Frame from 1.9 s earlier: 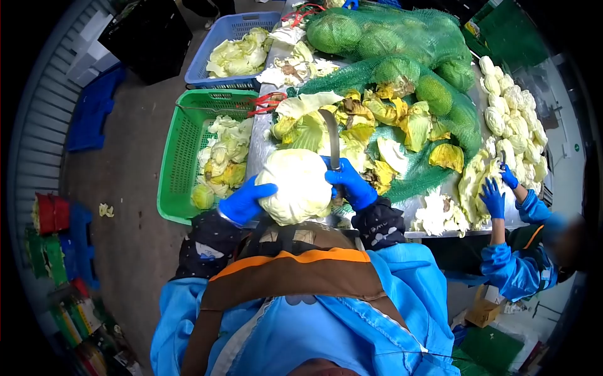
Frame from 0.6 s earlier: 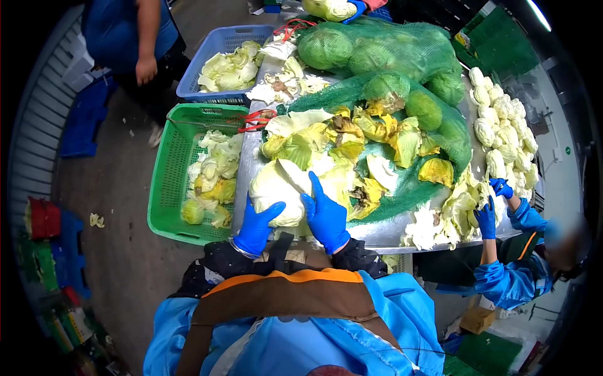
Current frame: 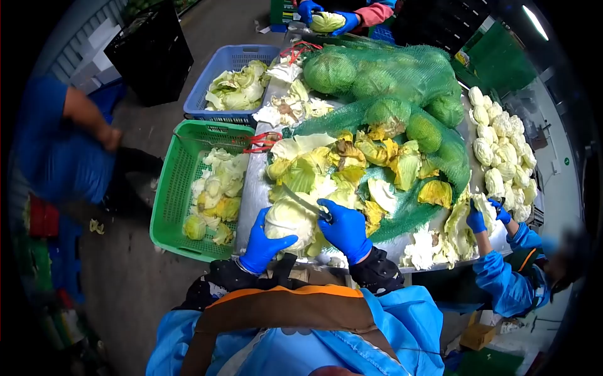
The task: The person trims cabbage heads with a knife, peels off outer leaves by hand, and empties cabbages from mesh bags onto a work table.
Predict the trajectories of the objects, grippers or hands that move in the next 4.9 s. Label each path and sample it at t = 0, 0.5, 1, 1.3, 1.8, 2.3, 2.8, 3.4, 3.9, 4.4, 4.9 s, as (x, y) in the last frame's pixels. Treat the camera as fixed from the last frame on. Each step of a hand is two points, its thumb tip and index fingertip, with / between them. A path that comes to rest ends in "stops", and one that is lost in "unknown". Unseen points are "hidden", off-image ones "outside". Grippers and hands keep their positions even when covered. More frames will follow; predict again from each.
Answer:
smaller pale cabbage head: (290, 224) (302, 217) (306, 235) (308, 237) (347, 206) (326, 207) (425, 174) (504, 158) stops
curved knife with wooden handle: (309, 206) (365, 209) (343, 221) (344, 221) (328, 253) (349, 218) (444, 207) (475, 158) (444, 143) (416, 131) (433, 164)
large leafy cabbage head: (388, 117) (388, 117) (388, 117) (388, 117) (388, 117) (388, 117) (388, 117) (388, 117) (388, 117) (387, 118) (403, 152)
heap of yellow and green cabbage leaves: (334, 169) (334, 169) (334, 169) (334, 169) (334, 169) (334, 169) (334, 169) (342, 180) (306, 160) (315, 164) (315, 164)
pale green cabbage leaf: hidden hidden (292, 222) (279, 216) (296, 227) (296, 227) (296, 227) (303, 211) (202, 169) hidden hidden
left hand: (296, 239)/(281, 210) (293, 245)/(293, 208) (290, 225)/(288, 217) (273, 206)/(271, 206) (319, 245)/(303, 179) (312, 207)/(299, 191) (341, 247)/(349, 216) (337, 242)/(347, 226) (203, 166)/(200, 160) (386, 117)/(369, 103) (408, 162)/(393, 124)
right hand: (322, 217)/(321, 201) (347, 226)/(344, 201) (314, 246)/(320, 214) (320, 243)/(323, 214) (347, 206)/(326, 201) (350, 218)/(332, 213) (460, 189)/(446, 178) (464, 155)/(462, 147) (334, 192)/(336, 182) (405, 133)/(406, 133) (424, 164)/(414, 159)

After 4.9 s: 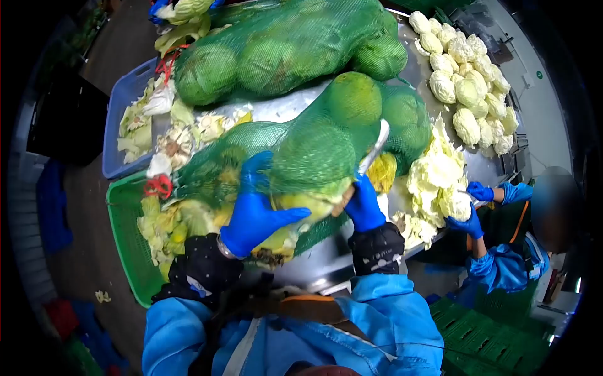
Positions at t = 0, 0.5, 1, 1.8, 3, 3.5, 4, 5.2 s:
curved knife with wooden handle: (367, 162) (250, 233) (274, 270) hidden (282, 275) (284, 249) (312, 240) (267, 279)
large leafy cabbage head: (311, 169) (226, 264) (247, 268) (262, 268) (250, 269) (236, 271) (227, 279) (226, 271)
green mesh bag of cabbages: (316, 146) (299, 144) stops
green outer cabbage leaf: hidden hidden (246, 280) (292, 199) (295, 214) (295, 214) (296, 207) (317, 200)
left hand: (304, 213)/(269, 153) (238, 290)/(205, 262) (231, 286)/(215, 262) (274, 291)/(263, 264) (264, 276)/(240, 260) (235, 281)/(212, 264) (221, 296)/(207, 274) (215, 283)/(200, 257)
right hand: (351, 170)/(337, 160) (239, 248)/(242, 225) (257, 282)/(255, 265) (295, 211)/(307, 211) (283, 274)/(284, 262) (285, 256)/(288, 249) (303, 245)/(310, 236) (303, 296)/(302, 276)

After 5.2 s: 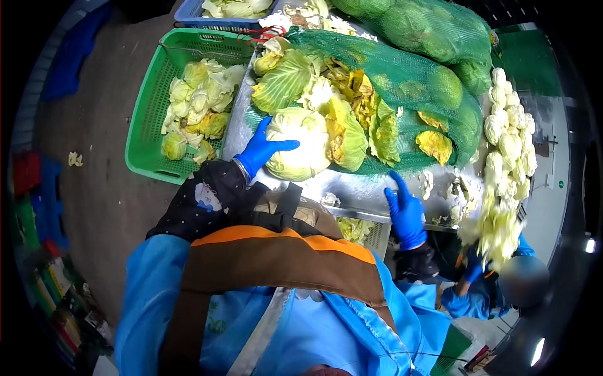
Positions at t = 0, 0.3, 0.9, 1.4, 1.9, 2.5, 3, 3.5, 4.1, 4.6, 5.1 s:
curved knife with wooden handle: (351, 165) (336, 168) (324, 121) (324, 120) (351, 117) (391, 136) (386, 142) (366, 153) (368, 155) (361, 148) (375, 154)
large leafy cabbage head: (297, 144) (297, 144) (299, 144) (301, 143) (304, 149) (322, 131) (337, 152) (316, 169) (309, 172) (302, 171) (319, 159)
left hand: (294, 144)/(275, 118) (296, 143)/(276, 118) (301, 145)/(278, 120) (302, 144)/(278, 119) (297, 158)/(286, 116) (296, 150)/(286, 113) (307, 167)/(296, 140) (321, 159)/(327, 133) (307, 172)/(314, 134) (314, 180)/(330, 139) (296, 171)/(286, 142)
right hand: (387, 191)/(393, 173) (343, 183)/(353, 161) (319, 141)/(335, 119) (325, 133)/(327, 115) (347, 135)/(345, 122) (363, 159)/(372, 130) (373, 163)/(358, 151) (350, 187)/(349, 151) (338, 190)/(348, 150) (332, 183)/(344, 143) (350, 176)/(354, 147)

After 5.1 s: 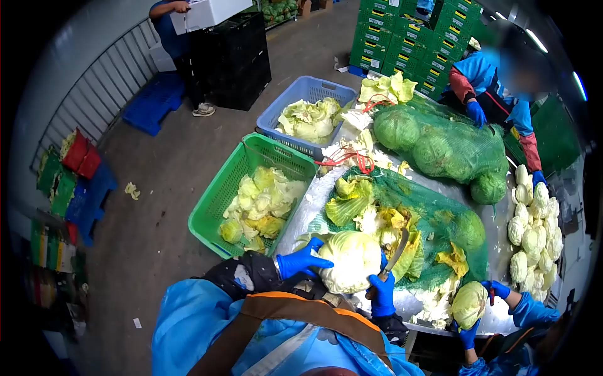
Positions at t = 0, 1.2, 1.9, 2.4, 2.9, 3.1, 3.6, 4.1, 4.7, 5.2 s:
curved knife with wooden handle: (392, 261) (375, 274) (376, 244) (376, 227) (375, 241) (376, 242) (377, 284) (383, 267) (388, 255) (371, 270)
large leafy cabbage head: (350, 261) (347, 249) (350, 245) (349, 257) (347, 267) (346, 268) (357, 250) (346, 267) (352, 253) (349, 250)
left hand: (331, 265)/(328, 246) (348, 246)/(340, 229) (352, 242)/(351, 229) (343, 266)/(347, 232) (347, 280)/(364, 249) (342, 280)/(361, 249) (348, 249)/(349, 233) (357, 265)/(356, 237) (348, 249)/(338, 227) (350, 249)/(335, 227)
right hand: (370, 276)/(377, 256) (374, 284)/(382, 271) (368, 256)/(387, 236) (376, 234)/(381, 229) (369, 247)/(375, 241) (368, 247)/(376, 241) (380, 270)/(383, 258) (371, 274)/(366, 266) (383, 263)/(379, 246) (373, 283)/(383, 269)

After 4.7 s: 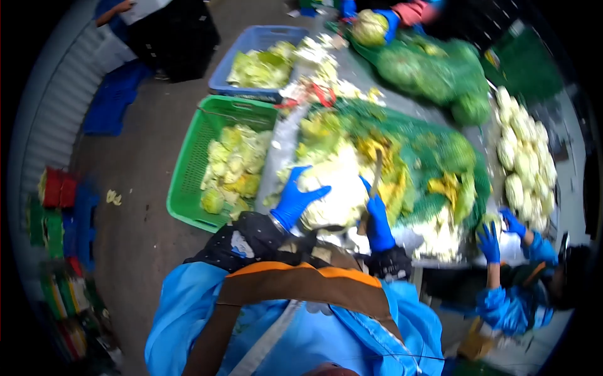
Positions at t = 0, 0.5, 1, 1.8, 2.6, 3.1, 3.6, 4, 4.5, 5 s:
curved knife with wooden handle: (373, 190) (358, 209) (356, 211) (363, 176) (384, 205) (394, 203) (396, 195) (365, 196) stops
large leafy cabbage head: (332, 195) (329, 192) (330, 195) (334, 189) (338, 183) (352, 194) (352, 199) (327, 180) stops
left hand: (326, 191)/(310, 169) (329, 190)/(309, 169) (330, 185)/(308, 169) (339, 192)/(315, 170) (313, 188)/(308, 167) (332, 182)/(334, 154) (339, 185)/(344, 154) (326, 175)/(315, 163) (325, 177)/(307, 169) (320, 177)/(306, 167)
right hand: (369, 200)/(360, 182) (363, 223)/(371, 206) (358, 217)/(358, 209) (358, 187)/(362, 175) (365, 212)/(375, 181) (367, 214)/(369, 195) (382, 207)/(370, 191) (364, 209)/(379, 188) (369, 199)/(378, 186) (366, 196)/(374, 183)

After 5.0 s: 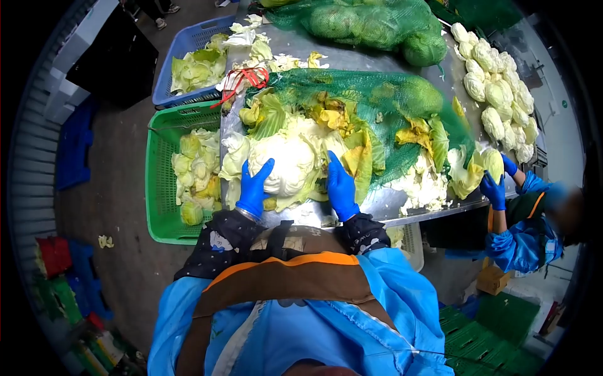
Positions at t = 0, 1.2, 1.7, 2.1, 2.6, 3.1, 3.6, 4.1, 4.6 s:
curved knife with wooden handle: (326, 173) (344, 141) (314, 149) (294, 180) (295, 180) (312, 175) (280, 158) (309, 140) (373, 155)
large leafy cabbage head: (282, 165) (251, 152) (270, 192) (269, 176) (266, 176) (271, 175) (268, 177) (266, 174) (293, 169)
left hand: (271, 163)/(258, 156) (218, 162)/(243, 144) (256, 194)/(254, 156) (260, 178)/(250, 163) (259, 175)/(248, 162) (260, 180)/(249, 164) (260, 181)/(245, 164) (258, 177)/(250, 157) (265, 192)/(268, 161)
right hand: (327, 168)/(333, 151) (325, 152)/(338, 127) (299, 167)/(299, 148) (303, 192)/(309, 170) (301, 193)/(311, 170) (308, 184)/(314, 165) (279, 178)/(290, 153) (304, 157)/(307, 150) (355, 163)/(355, 144)

